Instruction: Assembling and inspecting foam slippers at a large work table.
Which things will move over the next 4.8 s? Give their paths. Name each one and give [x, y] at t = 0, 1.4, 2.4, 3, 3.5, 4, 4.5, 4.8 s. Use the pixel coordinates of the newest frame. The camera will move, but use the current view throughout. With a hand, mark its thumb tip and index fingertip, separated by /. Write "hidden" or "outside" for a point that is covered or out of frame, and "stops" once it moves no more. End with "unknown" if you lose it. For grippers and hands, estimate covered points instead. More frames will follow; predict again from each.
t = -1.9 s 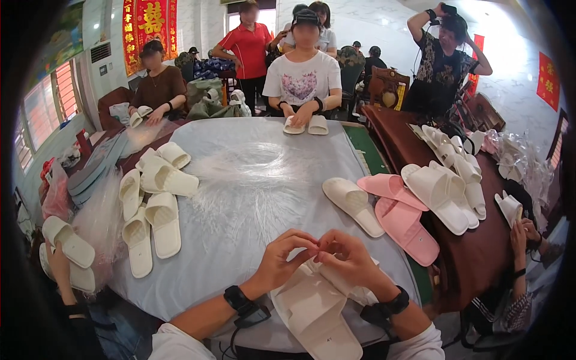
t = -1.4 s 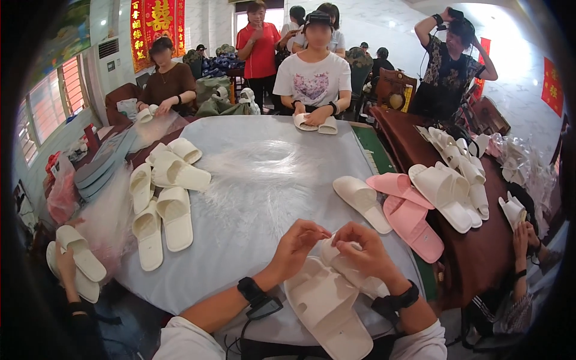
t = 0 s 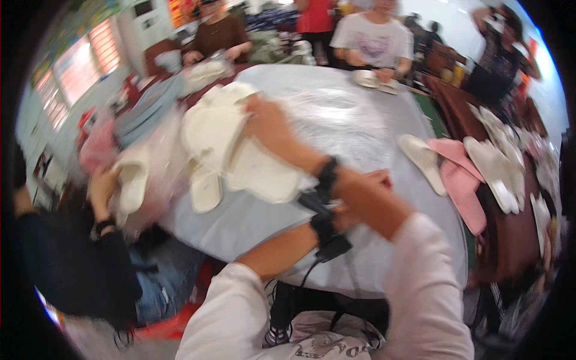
pair of quilted cream foam slippers: [493, 173] [435, 160] [438, 193] [408, 212] [418, 212] stops
thin clear plastic tie: hidden hidden hidden hidden [402, 192] [410, 175] [393, 172] [385, 171]
left hand: [387, 175]/[387, 189] [390, 183]/[386, 200] [374, 157]/[375, 174] [356, 189]/[363, 183] [388, 198]/[398, 190] [403, 193]/[415, 174] [342, 156]/[344, 153] [376, 174]/[380, 169]
right hand: [247, 121]/[245, 110] [464, 151]/[473, 153] [449, 185]/[454, 153] [419, 222]/[426, 199] [420, 200]/[419, 181] [399, 183]/[395, 171] [553, 205]/[550, 199] [467, 215]/[469, 216]

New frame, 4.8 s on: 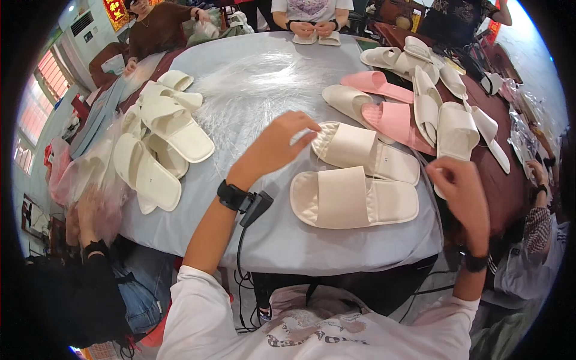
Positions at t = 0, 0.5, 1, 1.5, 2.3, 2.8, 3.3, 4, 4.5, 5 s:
thin clear plastic tie: [322, 131] [339, 135] [331, 132] [327, 125] [322, 126] [325, 128] [323, 141] [332, 178] [334, 172] [329, 166]
left hand: [313, 137]/[317, 130] [333, 143]/[338, 134] [328, 135]/[329, 131] [313, 122]/[316, 127] [311, 125]/[315, 127] [308, 125]/[309, 131] [315, 136]/[314, 138] [329, 188]/[335, 178] [332, 182]/[336, 174] [323, 171]/[321, 167]
right hand: [434, 172]/[437, 173] [373, 158]/[369, 154] [379, 157]/[376, 155] [415, 192]/[406, 190] [426, 208]/[420, 202] [417, 229]/[418, 222] [408, 224]/[412, 218] [359, 195]/[355, 178] [358, 194]/[355, 178] [376, 194]/[371, 182]

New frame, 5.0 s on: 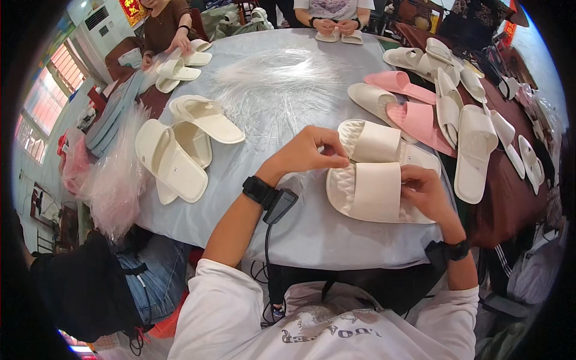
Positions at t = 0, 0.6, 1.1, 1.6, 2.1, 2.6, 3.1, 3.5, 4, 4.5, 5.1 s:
pair of quilted cream foam slippers: [384, 172] [377, 181] [377, 181] [377, 181] [377, 181] [377, 181] [377, 181] [377, 181] [375, 170] [377, 132] [223, 111]
thin clear plastic tie: [351, 162] [353, 149] [365, 136] [369, 136] [368, 138] [370, 143] [365, 142] [361, 139] hidden hidden hidden
left hand: [346, 166]/[344, 163] [351, 158]/[349, 154] [356, 144]/[360, 135] [354, 142]/[363, 131] [355, 145]/[363, 133] [360, 150]/[362, 139] [359, 148]/[359, 137] [356, 145]/[355, 136] [337, 124]/[341, 110] [307, 109]/[314, 91] [291, 107]/[313, 106]
right hand: [395, 191]/[391, 179] [352, 141]/[343, 124] [369, 130]/[366, 133] [373, 139]/[373, 139] [372, 144]/[374, 145] [373, 142]/[375, 142] [369, 144]/[370, 145] [372, 139]/[370, 138] [400, 166]/[400, 144] [388, 119]/[389, 89] [218, 89]/[218, 74]

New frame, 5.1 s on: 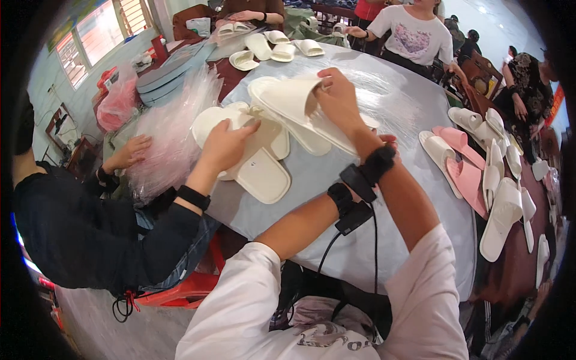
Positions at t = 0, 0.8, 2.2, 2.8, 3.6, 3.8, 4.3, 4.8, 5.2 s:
pair of quilted cream foam slippers: [304, 110] [342, 86] [274, 130] stops
cream foam slipper: [492, 173] [492, 173] [485, 172] [429, 194] [436, 209] [439, 203] stops
cream foam slipper: [527, 214] [527, 214] [527, 214] [527, 214] [512, 190] [428, 228] [405, 221] [426, 235] [426, 235]
thin clear plastic tie: hidden hidden hidden hidden hidden hidden [384, 162] [438, 177] [452, 199]
left hand: [364, 129]/[386, 135] [383, 133]/[397, 146] [396, 143]/[400, 156] [422, 178]/[415, 154] [430, 200]/[425, 173] [403, 176]/[416, 165] [381, 164]/[383, 161] [421, 181]/[430, 174] [433, 201]/[444, 195]
right hand: [308, 87]/[311, 73] [352, 77]/[354, 72] [481, 192]/[487, 165] [429, 230]/[424, 200] [511, 215]/[516, 206] [459, 226]/[459, 217] [435, 227]/[431, 221] [444, 182]/[453, 168] [492, 205]/[496, 193]

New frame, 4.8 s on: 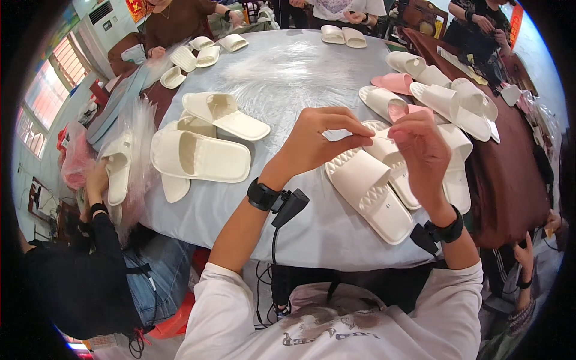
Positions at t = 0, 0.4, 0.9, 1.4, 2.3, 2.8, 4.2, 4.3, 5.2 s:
thin clear plastic tie: [380, 135] [401, 157] [382, 134] [376, 139] [370, 142] [368, 146] [343, 167] [344, 167] [338, 163]
left hand: [363, 145]/[371, 134] [384, 163]/[393, 153] [372, 130]/[377, 126] [376, 150]/[379, 136] [369, 160]/[383, 134] [367, 154]/[373, 139] [327, 160]/[337, 165] [328, 161]/[339, 165] [330, 165]/[329, 161]
right hand: [388, 140]/[393, 121] [453, 153]/[456, 137] [399, 170]/[399, 169] [396, 159]/[392, 152] [390, 160]/[386, 150] [398, 168]/[394, 158] [421, 215]/[421, 211] [419, 214]/[418, 210] [392, 197]/[392, 190]

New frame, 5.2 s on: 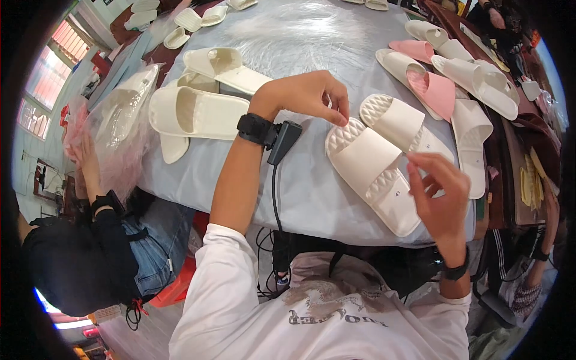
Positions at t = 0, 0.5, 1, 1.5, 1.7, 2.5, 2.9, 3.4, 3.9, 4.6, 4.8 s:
thin clear plastic tie: [351, 124] [365, 84] [384, 82] [390, 82] [390, 83] [381, 87] [379, 86] [376, 92] [376, 112] [371, 117] [380, 118]
left hand: [341, 126]/[340, 122] [360, 92]/[357, 88] [375, 80]/[377, 74] [382, 85]/[383, 78] [382, 86]/[384, 78] [374, 88]/[374, 83] [381, 88]/[366, 75] [363, 94]/[368, 84] [369, 117]/[375, 115] [373, 123]/[374, 120] [378, 121]/[379, 119]
right hand: [408, 169]/[409, 161] [368, 94]/[361, 87] [392, 84]/[383, 83] [397, 86]/[388, 84] [397, 87]/[388, 85] [387, 90]/[384, 86] [386, 90]/[384, 87] [470, 240]/[462, 241] [432, 284]/[424, 285] [427, 291]/[420, 292] [420, 300]/[414, 301]

